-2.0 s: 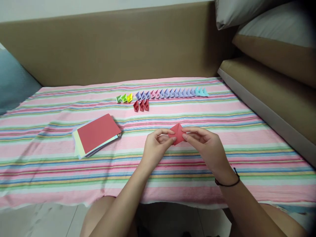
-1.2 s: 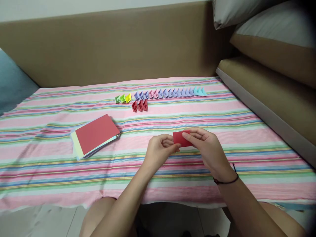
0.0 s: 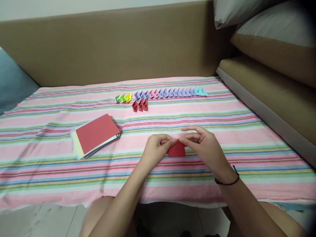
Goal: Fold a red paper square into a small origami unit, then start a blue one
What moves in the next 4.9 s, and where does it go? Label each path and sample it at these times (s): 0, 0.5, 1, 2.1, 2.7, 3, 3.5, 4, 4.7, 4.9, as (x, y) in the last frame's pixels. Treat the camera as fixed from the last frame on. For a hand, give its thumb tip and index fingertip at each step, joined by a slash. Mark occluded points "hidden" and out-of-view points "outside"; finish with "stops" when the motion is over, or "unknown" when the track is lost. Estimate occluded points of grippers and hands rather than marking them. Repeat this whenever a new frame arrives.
folded red origami paper: (177, 149) (178, 146) (181, 143) (178, 138) (179, 138) (179, 138) (178, 141) (176, 140) (176, 137) (177, 136)
left hand: (179, 139)/(177, 147) (180, 136)/(178, 144) (185, 150)/(179, 144) (175, 133)/(178, 139) (177, 137)/(173, 135) (178, 138)/(173, 136) (176, 138)/(175, 133) (175, 136)/(175, 128) (173, 133)/(172, 125) (173, 133)/(175, 126)
right hand: (180, 138)/(182, 130) (183, 135)/(185, 127) (187, 132)/(189, 125) (184, 135)/(182, 130) (184, 135)/(181, 132) (184, 135)/(181, 132) (181, 147)/(177, 133) (182, 142)/(178, 137) (184, 135)/(183, 136) (184, 134)/(182, 136)

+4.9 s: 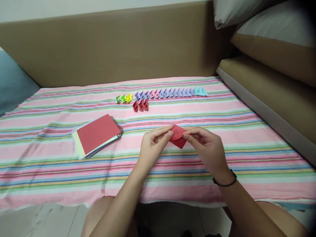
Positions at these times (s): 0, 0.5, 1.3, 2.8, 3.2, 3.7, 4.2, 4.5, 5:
folded red origami paper: (178, 136) (180, 138) (179, 135) (182, 138) (181, 140) (180, 145) stops
left hand: (174, 133)/(176, 126) (177, 137)/(176, 133) (174, 139)/(178, 128) (178, 135)/(179, 130) (178, 135)/(178, 131) (180, 139)/(181, 138) (179, 139)/(182, 139) (181, 140)/(182, 138) (185, 141)/(181, 140)
right hand: (185, 134)/(183, 135) (186, 135)/(185, 135) (186, 138)/(179, 131) (185, 134)/(189, 137) (185, 134)/(185, 129) (182, 137)/(180, 135) (181, 139)/(180, 136) (183, 138)/(182, 137) (184, 135)/(183, 136)

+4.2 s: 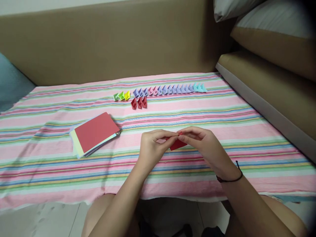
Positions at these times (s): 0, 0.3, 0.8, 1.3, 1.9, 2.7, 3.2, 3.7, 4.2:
left hand: (178, 136)/(180, 136) (179, 137)/(180, 135) (184, 138)/(180, 137) (180, 135)/(182, 132) (175, 132)/(173, 136) (184, 142)/(182, 142) (189, 146)/(181, 138) (193, 150)/(185, 136) (190, 145)/(183, 139)
right hand: (180, 136)/(179, 133) (181, 135)/(180, 134) (182, 132)/(182, 133) (184, 131)/(183, 131) (185, 130)/(185, 129) (182, 133)/(180, 134) (181, 132)/(180, 132) (185, 129)/(184, 129) (184, 129)/(183, 129)

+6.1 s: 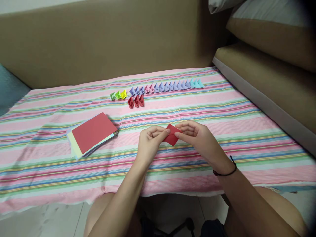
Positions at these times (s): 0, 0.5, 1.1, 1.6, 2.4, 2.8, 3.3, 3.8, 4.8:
folded red origami paper: (172, 134) (172, 136) (177, 139) (177, 139) (169, 125) (166, 132) (169, 135) (173, 128) (177, 158)
left hand: (171, 130)/(170, 133) (171, 130)/(171, 133) (179, 138)/(176, 136) (176, 141)/(176, 135) (167, 126)/(170, 121) (165, 126)/(165, 122) (170, 133)/(173, 126) (170, 134)/(174, 125) (174, 163)/(181, 160)
right hand: (175, 134)/(176, 127) (178, 134)/(176, 126) (175, 131)/(174, 133) (177, 130)/(175, 133) (170, 137)/(167, 130) (178, 138)/(171, 138) (179, 139)/(173, 139) (183, 131)/(178, 129) (186, 160)/(180, 162)

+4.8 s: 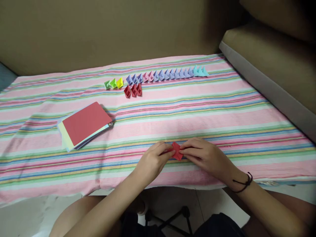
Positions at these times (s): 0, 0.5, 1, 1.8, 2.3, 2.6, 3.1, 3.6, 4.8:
folded red origami paper: (176, 151) (176, 148) (176, 147) (176, 150) (178, 148) (178, 139) (178, 136) (174, 129) (175, 130)
left hand: (172, 156)/(180, 153) (173, 151)/(178, 153) (172, 148)/(176, 143) (172, 149)/(175, 146) (174, 148)/(174, 144) (174, 139)/(175, 136) (175, 130)/(174, 128) (180, 130)/(172, 134) (166, 122)/(173, 129)
right hand: (185, 153)/(179, 155) (184, 150)/(178, 152) (181, 146)/(180, 146) (178, 147)/(177, 146) (178, 146)/(179, 145) (179, 139)/(177, 132) (178, 129)/(176, 133) (180, 122)/(179, 127) (179, 123)/(178, 127)

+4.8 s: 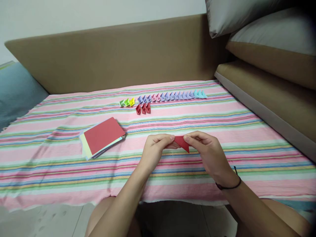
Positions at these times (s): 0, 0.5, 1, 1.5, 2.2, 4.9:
folded red origami paper: (182, 142) (183, 152) (181, 143) (177, 143) (179, 143) (173, 133)
left hand: (176, 135)/(180, 142) (182, 155)/(181, 155) (183, 146)/(180, 144) (177, 140)/(176, 145) (180, 149)/(179, 146) (173, 131)/(169, 130)
right hand: (185, 137)/(185, 140) (180, 147)/(179, 151) (180, 148)/(179, 144) (182, 141)/(178, 138) (179, 145)/(177, 142) (182, 191)/(168, 175)

